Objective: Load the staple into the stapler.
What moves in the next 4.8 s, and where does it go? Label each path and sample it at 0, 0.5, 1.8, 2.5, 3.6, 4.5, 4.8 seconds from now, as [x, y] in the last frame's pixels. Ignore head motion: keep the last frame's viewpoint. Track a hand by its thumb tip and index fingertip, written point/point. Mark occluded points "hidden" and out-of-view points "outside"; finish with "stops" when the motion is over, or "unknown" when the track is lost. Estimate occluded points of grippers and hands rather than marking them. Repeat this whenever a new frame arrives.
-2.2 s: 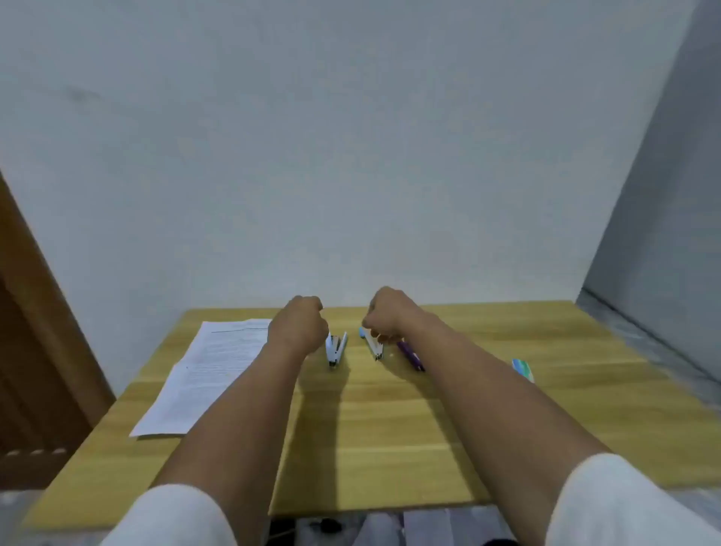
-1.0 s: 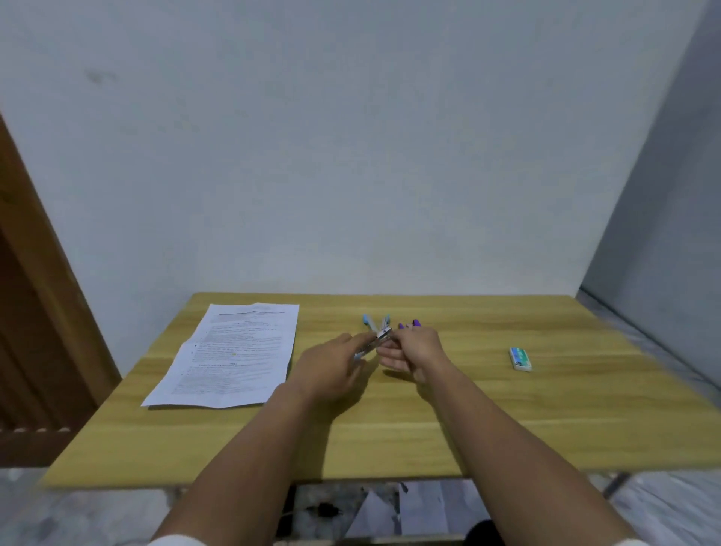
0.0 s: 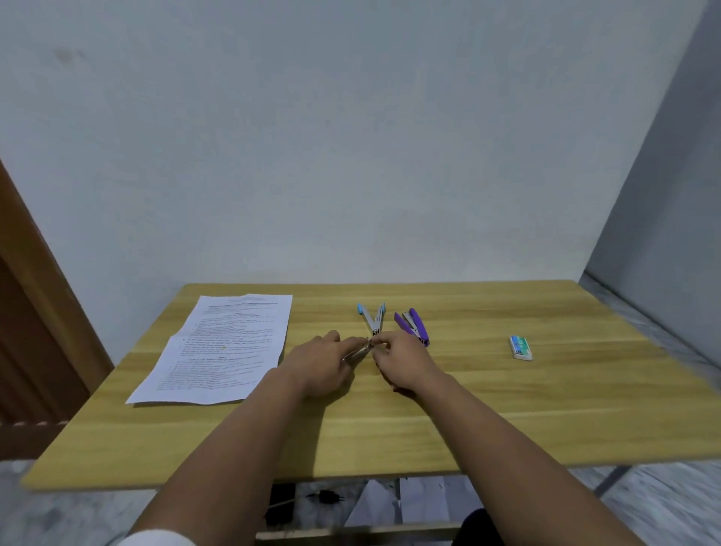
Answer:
light blue stapler: [356, 352] [355, 352] [356, 354] [355, 350] [338, 332] [333, 339] [333, 339]
small blue-green staple box: [520, 347] [520, 347] [520, 347] [520, 347] [520, 347] [482, 346] [418, 337]
small piece of staples: hidden hidden hidden [376, 333] hidden [413, 365] [413, 365]
left hand: [353, 361]/[367, 335] [353, 359]/[350, 352] [352, 360]/[347, 357] [349, 360]/[344, 357] [321, 337]/[324, 343] [406, 306]/[401, 300] [417, 339]/[403, 334]
right hand: [377, 347]/[371, 338] [375, 355]/[369, 334] [367, 348]/[374, 352] [383, 339]/[372, 337] [394, 351]/[404, 360] [473, 346]/[479, 334] [417, 351]/[419, 332]

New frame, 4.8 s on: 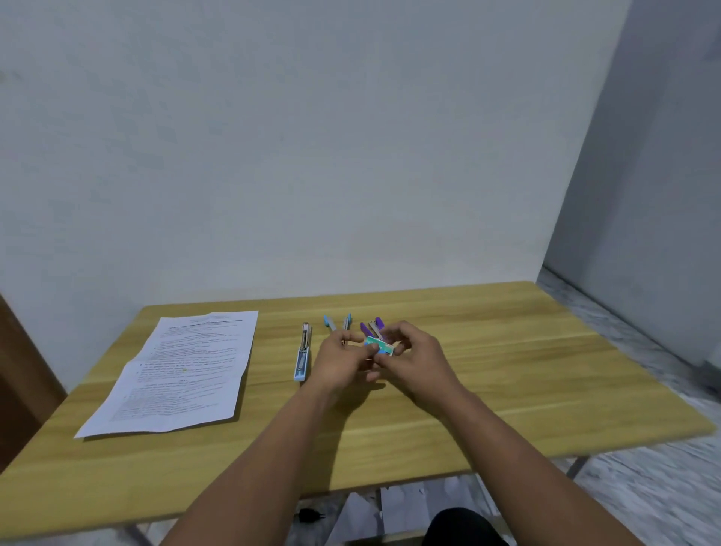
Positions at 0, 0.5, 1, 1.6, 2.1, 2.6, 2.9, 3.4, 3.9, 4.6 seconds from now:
small blue-green staple box: [380, 346] [351, 347] [347, 347] [347, 346] [358, 352] [353, 352] [354, 350] [358, 350] [358, 350] [353, 347]
left hand: [377, 348]/[365, 344] [358, 350]/[351, 353] [355, 348]/[351, 351] [352, 345]/[347, 349] [363, 353]/[352, 351] [361, 351]/[351, 351] [361, 350]/[351, 350] [362, 347]/[353, 350] [362, 348]/[353, 349] [359, 348]/[350, 339]
right hand: [378, 360]/[379, 341] [367, 359]/[373, 356] [365, 349]/[365, 348] [383, 344]/[386, 343] [391, 355]/[395, 353] [371, 358]/[369, 353] [384, 348]/[384, 342] [414, 347]/[410, 338] [379, 348]/[372, 345] [370, 353]/[364, 345]

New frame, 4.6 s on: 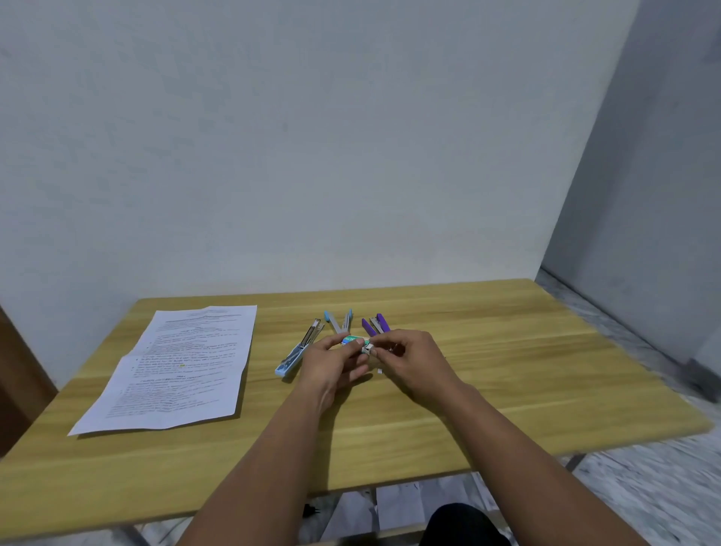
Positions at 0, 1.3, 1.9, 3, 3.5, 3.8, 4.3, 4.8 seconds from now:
light blue stapler: [299, 349] [319, 336] [311, 355] [306, 368] [311, 369] [292, 363] [315, 354] [304, 340]
small blue-green staple box: [357, 343] [456, 328] [462, 334] stops
left hand: [363, 345]/[353, 336] [311, 339]/[324, 321] [307, 364]/[304, 361] [308, 373]/[302, 370] [307, 376]/[313, 368] [285, 351]/[278, 315] [317, 356]/[311, 346] [305, 342]/[292, 334]
right hand: [374, 349]/[368, 342] [442, 358]/[447, 364] [362, 346]/[362, 353] [317, 364]/[316, 362] [324, 356]/[324, 356] [324, 358]/[322, 357] [342, 357]/[332, 351] [369, 335]/[364, 335]

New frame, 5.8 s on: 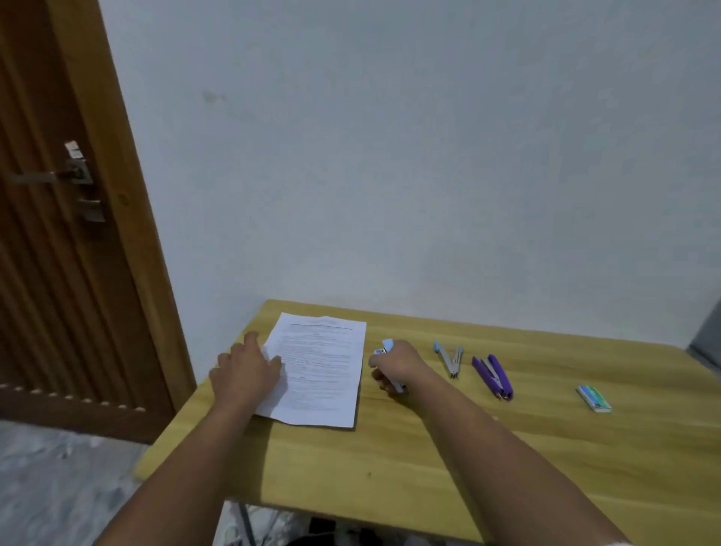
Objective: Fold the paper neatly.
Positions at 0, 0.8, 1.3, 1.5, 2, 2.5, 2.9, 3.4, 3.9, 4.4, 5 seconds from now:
light blue stapler: [388, 358] [378, 346] [385, 344] [381, 327] [378, 352] [386, 378] [362, 371] [346, 378] [346, 380] [346, 379] [399, 357]
printed white paper: [314, 369] [304, 352] [302, 370] [305, 368] [309, 320] [306, 344] [297, 337] [298, 339] [305, 339] [302, 343] [323, 344]
left hand: [277, 356]/[256, 338] [261, 335]/[262, 320] [262, 332]/[259, 321] [262, 326]/[259, 325] [309, 332]/[311, 332] [301, 364]/[296, 340] [294, 358]/[279, 338] [300, 360]/[282, 338] [302, 365]/[292, 338] [291, 354]/[287, 349] [308, 360]/[310, 362]
right hand: [376, 366]/[379, 366] [353, 340]/[352, 342] [360, 341]/[357, 331] [363, 333]/[361, 338] [363, 336]/[365, 341] [364, 348]/[371, 362] [345, 382]/[351, 382] [327, 351]/[325, 369] [325, 354]/[329, 367] [326, 356]/[333, 375] [403, 329]/[416, 323]

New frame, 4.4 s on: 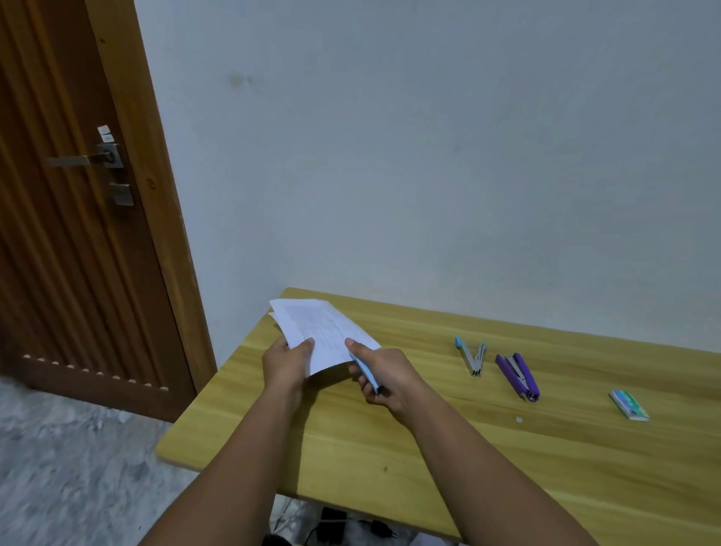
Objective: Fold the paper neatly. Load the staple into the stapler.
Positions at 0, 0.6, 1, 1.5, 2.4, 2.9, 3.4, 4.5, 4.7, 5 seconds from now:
light blue stapler: [366, 370] [420, 352] stops
grey stapler with blue tips: [472, 357] [472, 357] [462, 341] [448, 356] [465, 377] [460, 384] [477, 381] [477, 388] [476, 392] [473, 393]
printed white paper: [322, 332] [343, 334] [349, 337] stops
left hand: [311, 342]/[307, 337] [327, 350]/[329, 351] [348, 351]/[341, 346] [442, 347]/[442, 364] [422, 393]/[423, 389] [442, 396]/[463, 357] [455, 415]/[480, 364] [472, 394]/[457, 387] stops
right hand: [347, 346]/[353, 366] [426, 323]/[440, 317] [473, 352]/[472, 346] [437, 370]/[435, 365] [489, 356]/[484, 357] [478, 360]/[472, 361] [480, 370]/[474, 369] [477, 374]/[469, 375] stops

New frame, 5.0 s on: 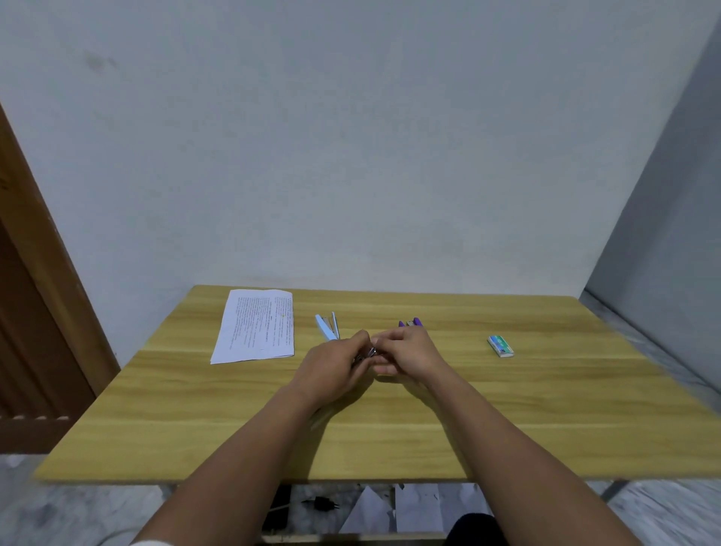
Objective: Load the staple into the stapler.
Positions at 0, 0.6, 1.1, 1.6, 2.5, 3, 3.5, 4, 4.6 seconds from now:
left hand: [374, 357]/[362, 352] [373, 362]/[373, 339] [364, 374]/[382, 346] [369, 368]/[362, 355] [368, 373]/[366, 356] [371, 370]/[367, 356] [371, 372]/[367, 357] [366, 365]/[359, 356] [358, 367]/[350, 354]
right hand: [374, 341]/[369, 346] [382, 338]/[380, 342] [385, 349]/[382, 353] [384, 345]/[382, 350] [383, 356]/[383, 355] [382, 349]/[375, 352] [379, 352]/[380, 356] [401, 334]/[393, 317] [373, 347]/[378, 296]

